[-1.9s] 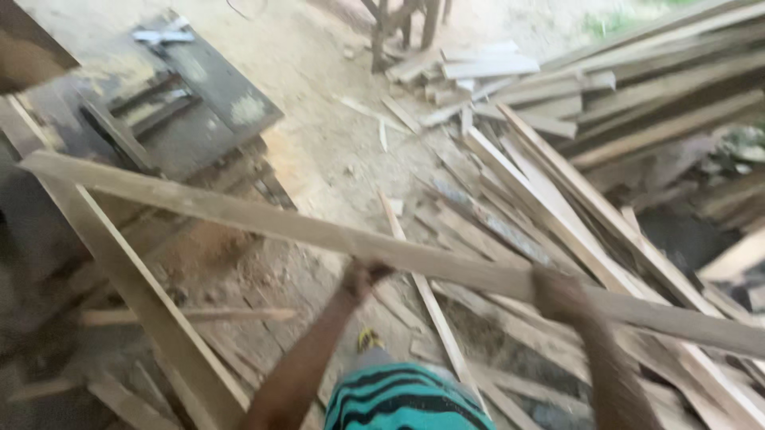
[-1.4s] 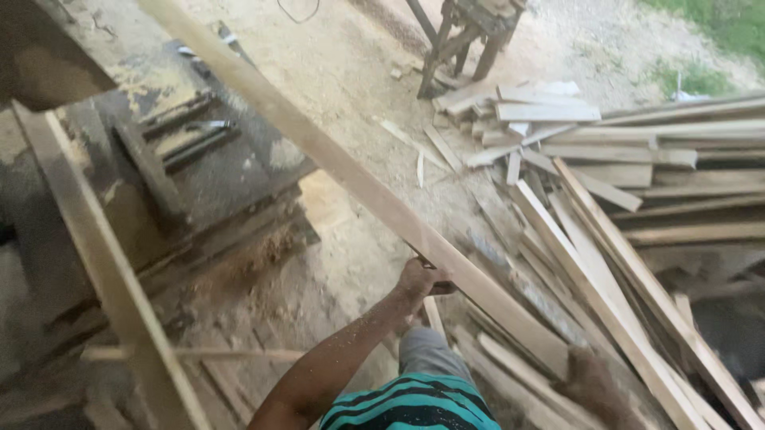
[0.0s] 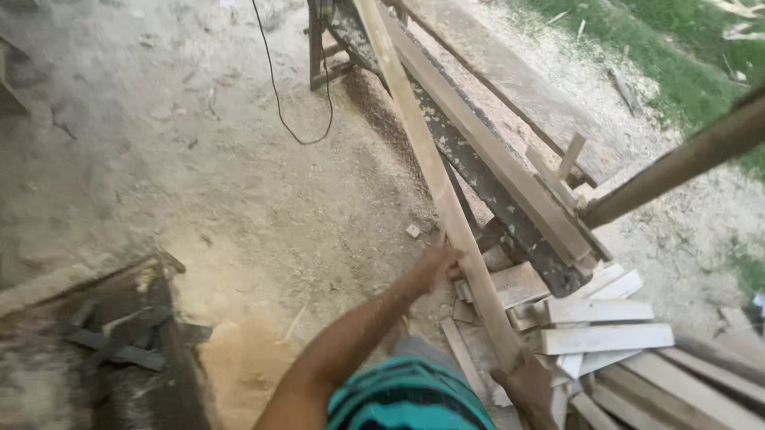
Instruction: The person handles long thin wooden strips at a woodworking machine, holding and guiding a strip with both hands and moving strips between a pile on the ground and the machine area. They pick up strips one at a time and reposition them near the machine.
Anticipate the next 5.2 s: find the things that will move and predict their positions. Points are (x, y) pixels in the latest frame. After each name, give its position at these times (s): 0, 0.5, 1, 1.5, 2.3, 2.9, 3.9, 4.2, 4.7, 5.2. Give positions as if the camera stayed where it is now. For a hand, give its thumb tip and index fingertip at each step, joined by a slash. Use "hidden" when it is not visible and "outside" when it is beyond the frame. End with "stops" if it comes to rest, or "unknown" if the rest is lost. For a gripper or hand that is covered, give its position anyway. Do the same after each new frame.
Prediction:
long light-brown wooden strip: (440, 185) (448, 137) (417, 116) (400, 123) (395, 120) (399, 59) (399, 59) (399, 59) (399, 59) hidden
left hand: (466, 253)/(453, 225) (469, 156)/(449, 152) (430, 102)/(418, 108) (418, 107)/(416, 91) (415, 114)/(428, 101) (310, 81)/(297, 66) (297, 1)/outside (293, 12)/(286, 11) (188, 49)/(178, 48) (129, 110)/(121, 125)
right hand: (489, 370)/(511, 367) (499, 245)/(521, 241) (470, 168)/(479, 167) (445, 169)/(460, 152) (445, 158)/(465, 139) (346, 43)/(359, 40) outside outside (203, 23)/(190, 20) (103, 79)/(89, 84)

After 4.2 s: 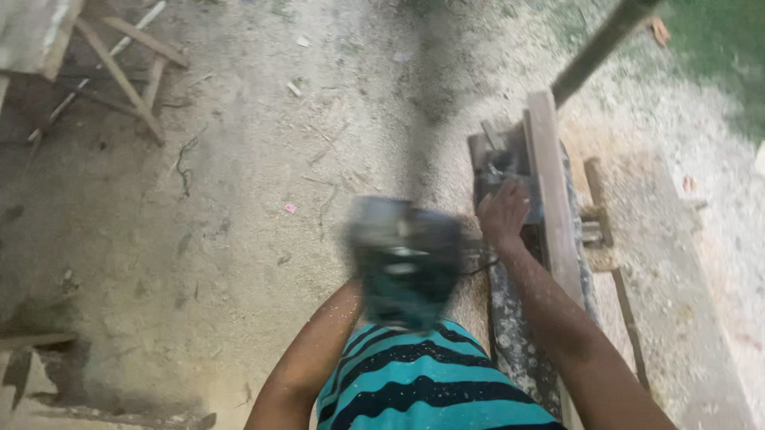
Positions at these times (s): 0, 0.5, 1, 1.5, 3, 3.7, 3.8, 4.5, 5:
long pale wooden plank: hidden hidden outside outside outside outside outside (32, 137) (32, 123)
left hand: (437, 259)/(431, 234) (288, 250)/(281, 232) (201, 296)/(193, 295) (76, 342)/(79, 350) (107, 299)/(130, 309) (84, 184)/(115, 188) (98, 170)/(125, 172) (119, 98)/(145, 111) (113, 89)/(150, 102)
right hand: (481, 201)/(500, 187) (320, 217)/(310, 199) (188, 257)/(175, 250) (43, 325)/(40, 329) (83, 284)/(105, 285) (114, 124)/(91, 140) (122, 107)/(99, 139) (148, 40)/(125, 77) (142, 26)/(124, 62)

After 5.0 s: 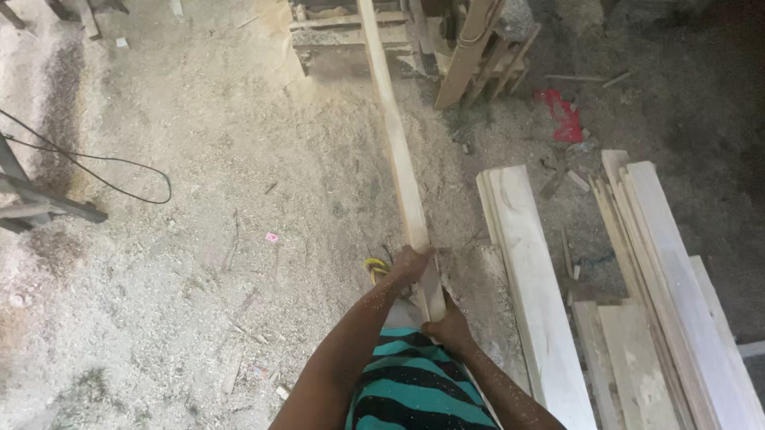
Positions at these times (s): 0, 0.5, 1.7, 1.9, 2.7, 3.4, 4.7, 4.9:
long pale wooden plank: (392, 119) (394, 115) (392, 113) (390, 107) (393, 109) (392, 101) (386, 86) (385, 82)
left hand: (436, 247)/(417, 260) (441, 249)/(416, 256) (426, 227)/(405, 241) (427, 224)/(405, 237) (432, 251)/(422, 256) (430, 250)/(424, 257) (420, 226)/(409, 235) (420, 222)/(408, 231)
right hand: (425, 328)/(440, 285) (429, 326)/(442, 284) (414, 305)/(431, 259) (416, 300)/(431, 254) (418, 293)/(429, 255) (413, 291)/(428, 254) (402, 263)/(421, 227) (401, 260)/(419, 224)

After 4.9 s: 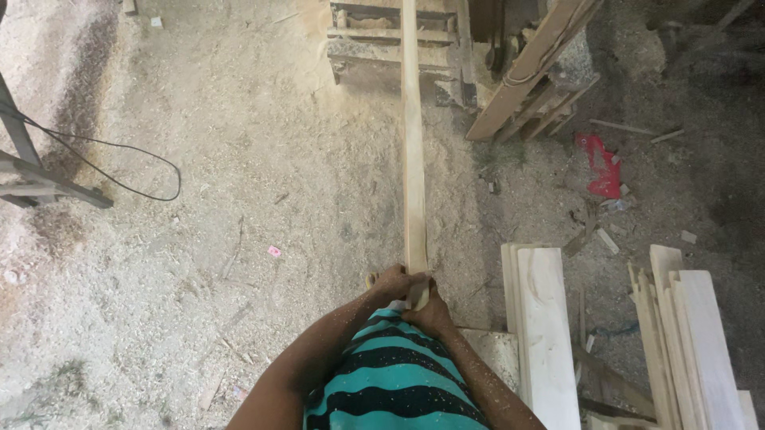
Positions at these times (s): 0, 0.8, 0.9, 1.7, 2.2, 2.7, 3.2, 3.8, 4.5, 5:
long pale wooden plank: (412, 125) (408, 105) (408, 102) (409, 85) (408, 72) (408, 66) (407, 61) (407, 53) stops
left hand: (427, 274)/(413, 277) (416, 255)/(410, 261) (417, 252)/(410, 258) (419, 238)/(412, 244) (416, 227)/(407, 234) (416, 222)/(410, 228) (414, 212)/(403, 218) (414, 201)/(406, 210) (410, 207)/(405, 217) (414, 197)/(406, 202)
right hand: (400, 314)/(425, 275) (396, 297)/(424, 256) (396, 294)/(424, 253) (396, 279)/(420, 238) (395, 267)/(420, 229) (395, 258)/(420, 222) (393, 249)/(418, 213) (394, 238)/(418, 204) (386, 242)/(414, 207) (390, 231)/(415, 197)

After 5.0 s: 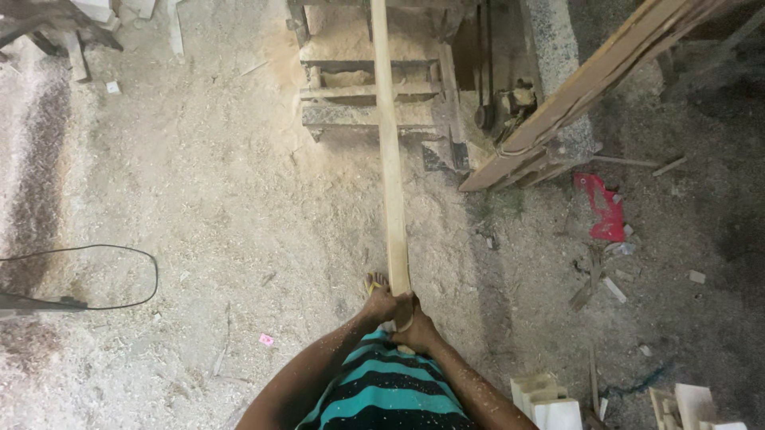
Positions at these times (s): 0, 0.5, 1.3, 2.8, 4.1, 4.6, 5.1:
long pale wooden plank: (388, 129) (387, 119) (384, 101) (383, 79) (383, 68) stops
left hand: (410, 293)/(402, 293) (408, 278)/(398, 278) (402, 258)/(395, 263) (399, 231)/(391, 240) (399, 210)/(388, 217) stops
right hand: (388, 339)/(411, 291) (383, 322)/(408, 275) (380, 301)/(405, 257) (381, 273)/(404, 233) (380, 248)/(404, 211) (380, 244)/(400, 210) (377, 243)/(399, 205)

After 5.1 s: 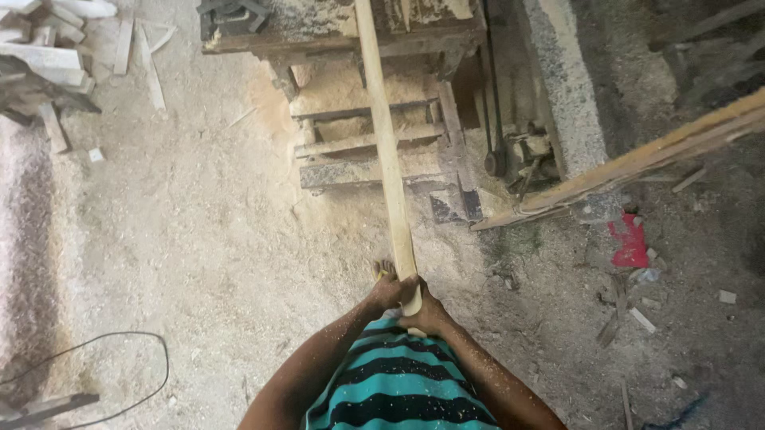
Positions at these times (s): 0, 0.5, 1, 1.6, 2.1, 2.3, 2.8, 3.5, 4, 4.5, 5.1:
long pale wooden plank: (384, 129) (382, 121) (380, 103) (378, 92) (373, 69) (373, 66) (371, 56) (372, 48) (392, 46) (509, 59) (509, 59)
left hand: (412, 276)/(406, 281) (410, 262)/(403, 271) (408, 244)/(400, 255) (406, 229)/(398, 239) (400, 215)/(395, 227) (399, 208)/(396, 223) (396, 198)/(391, 212) (398, 181)/(394, 195) (389, 173)/(386, 173) (227, 99)/(230, 110) outside/(201, 5)
right hand: (398, 327)/(415, 276) (395, 306)/(412, 263) (394, 289)/(412, 245) (388, 271)/(407, 232) (385, 256)/(405, 218) (383, 250)/(402, 212) (380, 238)/(402, 201) (380, 220)/(403, 186) (404, 200)/(418, 185) (259, 124)/(269, 114) outside

